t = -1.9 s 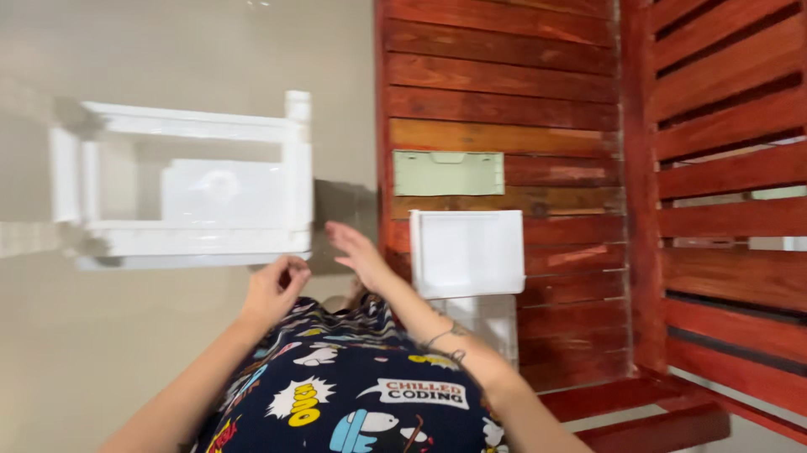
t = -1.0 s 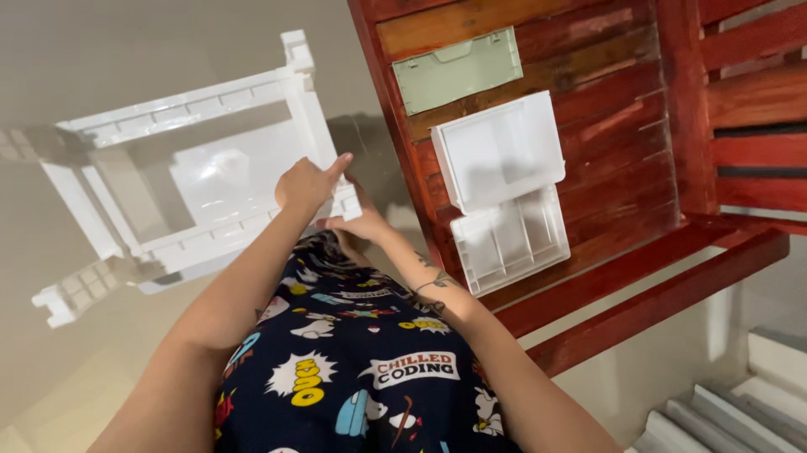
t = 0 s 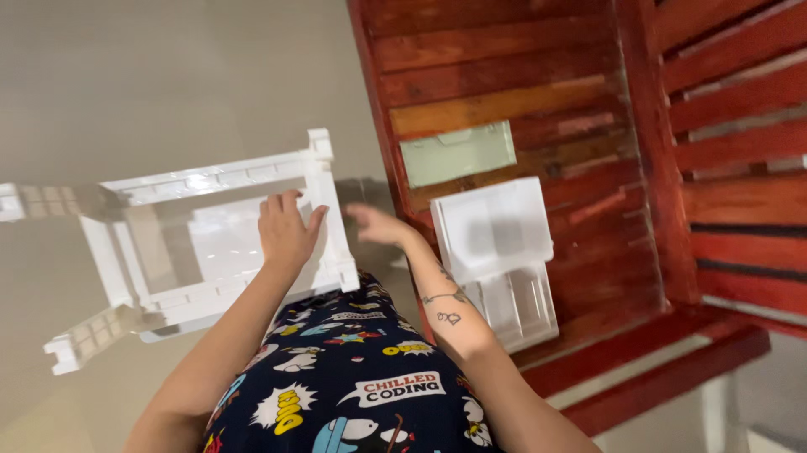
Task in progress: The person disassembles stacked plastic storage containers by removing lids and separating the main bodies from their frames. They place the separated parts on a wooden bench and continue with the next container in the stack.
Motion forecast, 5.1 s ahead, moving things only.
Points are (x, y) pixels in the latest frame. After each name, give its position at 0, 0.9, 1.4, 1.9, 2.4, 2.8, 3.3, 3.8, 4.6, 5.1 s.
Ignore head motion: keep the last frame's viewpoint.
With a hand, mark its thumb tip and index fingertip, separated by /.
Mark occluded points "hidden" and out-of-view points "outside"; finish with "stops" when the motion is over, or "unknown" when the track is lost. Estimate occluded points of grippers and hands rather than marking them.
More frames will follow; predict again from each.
white plastic frame with four legs: (214, 239) (244, 229) (246, 236) (226, 242) (232, 260) (284, 232) (274, 239) (243, 244) (261, 264) (325, 216)
left hand: (322, 212)/(300, 196) (321, 163)/(325, 154) (320, 160)/(323, 149) (305, 211)/(301, 175) (177, 359)/(158, 358) (222, 332)/(180, 289) (207, 323)/(195, 287) (218, 319)/(199, 286) (169, 305)/(196, 288) (267, 284)/(279, 261)
right hand: (355, 236)/(343, 202) (334, 156)/(329, 152) (335, 155)/(328, 151) (359, 189)/(354, 179) (205, 356)/(165, 316) (173, 355)/(134, 298) (176, 341)/(165, 299) (144, 345)/(147, 300) (175, 392)/(151, 312) (304, 342)/(362, 304)

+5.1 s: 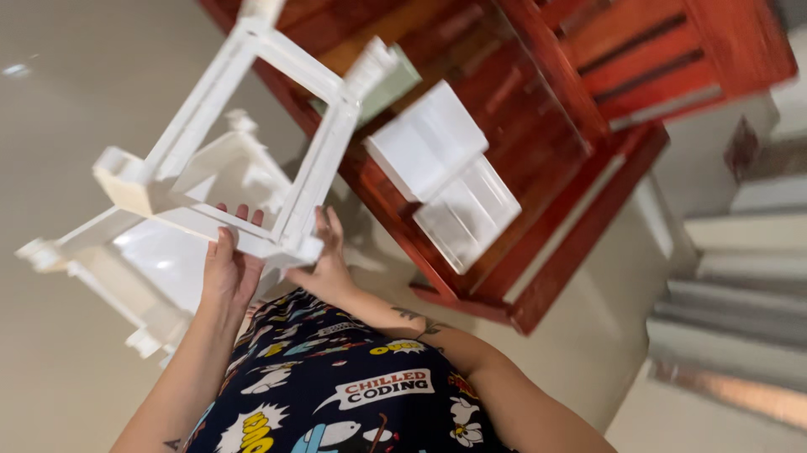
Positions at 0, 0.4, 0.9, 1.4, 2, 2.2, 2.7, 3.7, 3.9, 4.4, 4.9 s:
white plastic frame with four legs: (250, 145) (390, 159) (449, 208) (450, 224) (455, 223) (457, 225) (453, 229) (482, 218) stops
white plastic drawer bin: (170, 245) (170, 245) (170, 245) (170, 245) (170, 245) (170, 245) (170, 245) (170, 245) (170, 245) (170, 245) (178, 225)
blue-grey drawer front panel: (178, 308) (178, 308) (178, 308) (178, 308) (178, 308) (178, 308) (178, 308) (178, 308) (178, 308) (178, 308) (226, 296)
left hand: (223, 228)/(226, 210) (362, 225)/(357, 210) (418, 243)/(406, 244) (430, 254)/(417, 261) (401, 259)/(389, 259) (401, 247)/(395, 249) (388, 261)/(389, 263) (326, 318)/(321, 306) (273, 351)/(256, 338) (177, 337)/(133, 341) (177, 335)/(117, 341)
right hand: (285, 266)/(321, 207) (402, 239)/(401, 231) (463, 258)/(462, 252) (467, 268)/(470, 266) (466, 267)/(464, 264) (464, 275)/(463, 271) (461, 275)/(467, 271) (373, 298)/(359, 290) (334, 306)/(319, 290) (302, 241)/(307, 194) (295, 240)/(300, 185)

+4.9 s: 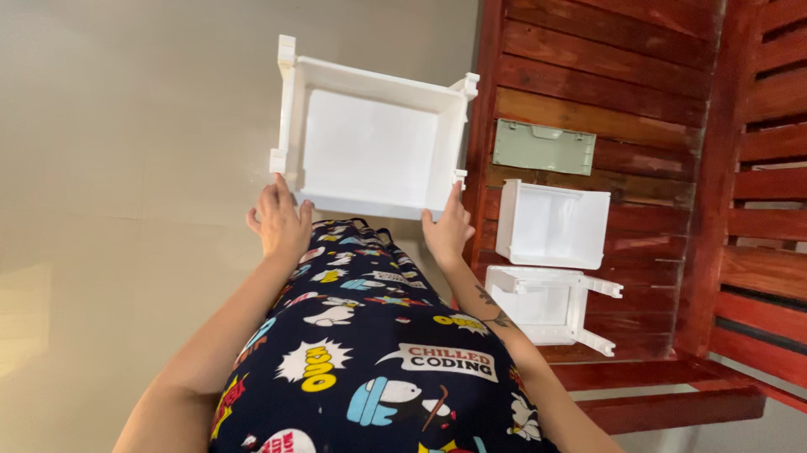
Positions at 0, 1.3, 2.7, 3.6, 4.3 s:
white plastic drawer bin: (372, 138) (373, 206) (368, 223) (377, 222) (396, 264)
blue-grey drawer front panel: (366, 208) (366, 268) (358, 288) (347, 287) (355, 331)
left hand: (309, 204)/(277, 175) (300, 189)/(281, 173) (280, 173)/(290, 170) (307, 223)/(304, 172) (345, 291)/(349, 245)
right hand: (425, 211)/(463, 179) (452, 199)/(455, 188) (446, 243)/(458, 199) (440, 236)/(452, 213) (438, 258)/(432, 255)

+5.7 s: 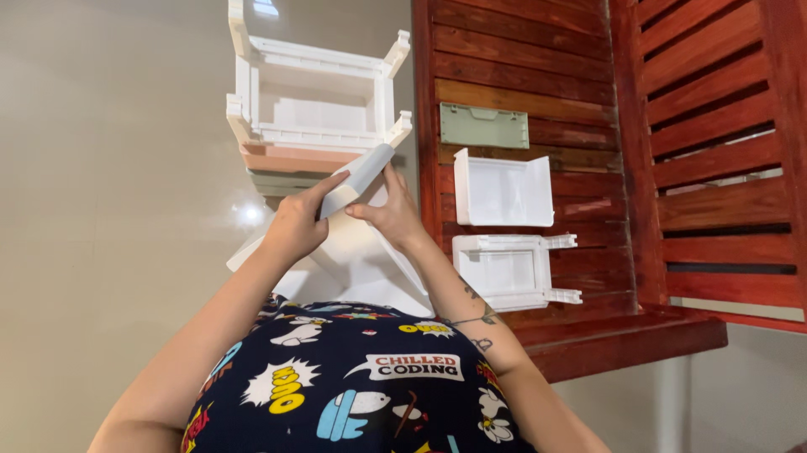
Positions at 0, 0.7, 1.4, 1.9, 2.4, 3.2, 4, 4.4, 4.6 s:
white plastic drawer bin: (347, 258) (345, 261) (333, 249) (330, 232) (283, 250) (274, 267) (344, 233) (376, 229) (393, 246)
blue-grey drawer front panel: (353, 180) (353, 190) (341, 175) (348, 172) (349, 210) (331, 228) (351, 172) (349, 187) (322, 239)
left hand: (320, 217)/(344, 172) (313, 225)/(324, 180) (254, 222)/(257, 198) (318, 240)/(277, 167) (314, 270)/(308, 191) (321, 274)/(317, 215) (362, 216)/(300, 174) (296, 202)/(289, 212) (321, 203)/(335, 202)
right hand: (348, 213)/(380, 155) (348, 226)/(383, 171) (441, 213)/(424, 203) (378, 216)/(425, 180) (353, 270)/(344, 161) (340, 274)/(310, 212) (334, 249)/(345, 224) (371, 246)/(368, 216) (384, 236)/(366, 220)

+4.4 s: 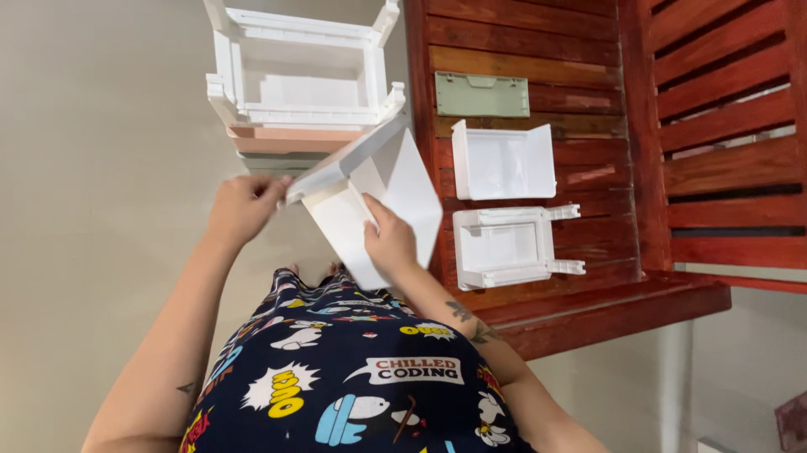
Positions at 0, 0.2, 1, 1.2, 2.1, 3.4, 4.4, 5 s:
white plastic drawer bin: (376, 208) (394, 226) (388, 251) (384, 256) (418, 201) (535, 111) (536, 143) (499, 146)
blue-grey drawer front panel: (347, 164) (320, 220) (293, 270) (287, 276) (336, 246) (403, 176) (406, 159) (411, 171)
left hand: (291, 182)/(284, 191) (316, 182)/(332, 181) (253, 186)/(295, 228) (248, 194)/(281, 233) (306, 187)/(314, 214) (449, 139)/(433, 149) (424, 101)/(413, 132) (411, 113)/(404, 143)
right hand: (372, 225)/(367, 195) (384, 216)/(365, 199) (306, 234)/(317, 235) (303, 239)/(313, 239) (405, 229)/(418, 207) (482, 182)/(475, 170) (494, 186)/(491, 176) (447, 183)/(449, 170)

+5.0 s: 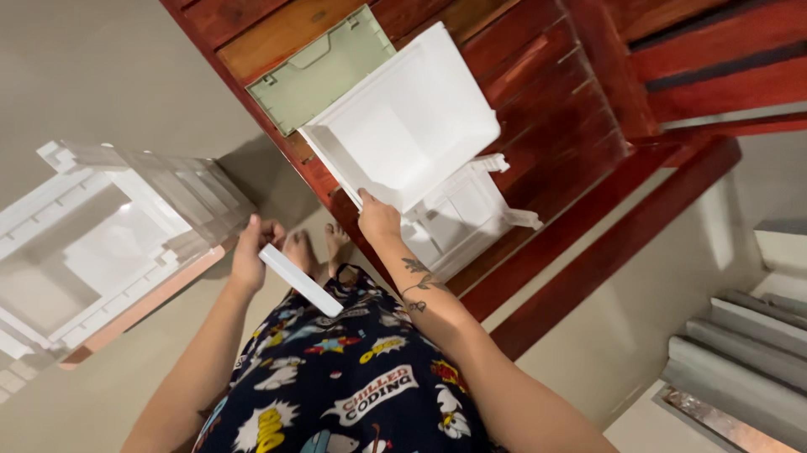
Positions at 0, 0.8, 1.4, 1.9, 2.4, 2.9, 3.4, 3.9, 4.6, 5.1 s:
white plastic drawer bin: (403, 123) (395, 135) (405, 136) (405, 136) (405, 136) (408, 148) (420, 156) stops
blue-grey drawer front panel: (300, 281) (312, 274) (305, 130) (341, 86) (345, 71) (332, 59) (338, 73) (340, 80) (352, 84) (352, 84)
left hand: (253, 216)/(275, 246) (272, 222)/(291, 250) (299, 190)/(276, 156) (284, 208)/(290, 204) (283, 203)/(292, 199) (351, 180)/(334, 160) (329, 210)/(321, 192) (304, 188)/(298, 178) (268, 208)/(260, 191) (217, 342)/(204, 326)
right hand: (366, 210)/(361, 190) (359, 213)/(360, 196) (357, 202)/(350, 207) (339, 147)/(344, 147) (332, 123)/(329, 126) (331, 131)/(340, 128) (321, 138)/(331, 134) (319, 141)/(323, 136) (283, 208)/(279, 196) (252, 296)/(249, 268)

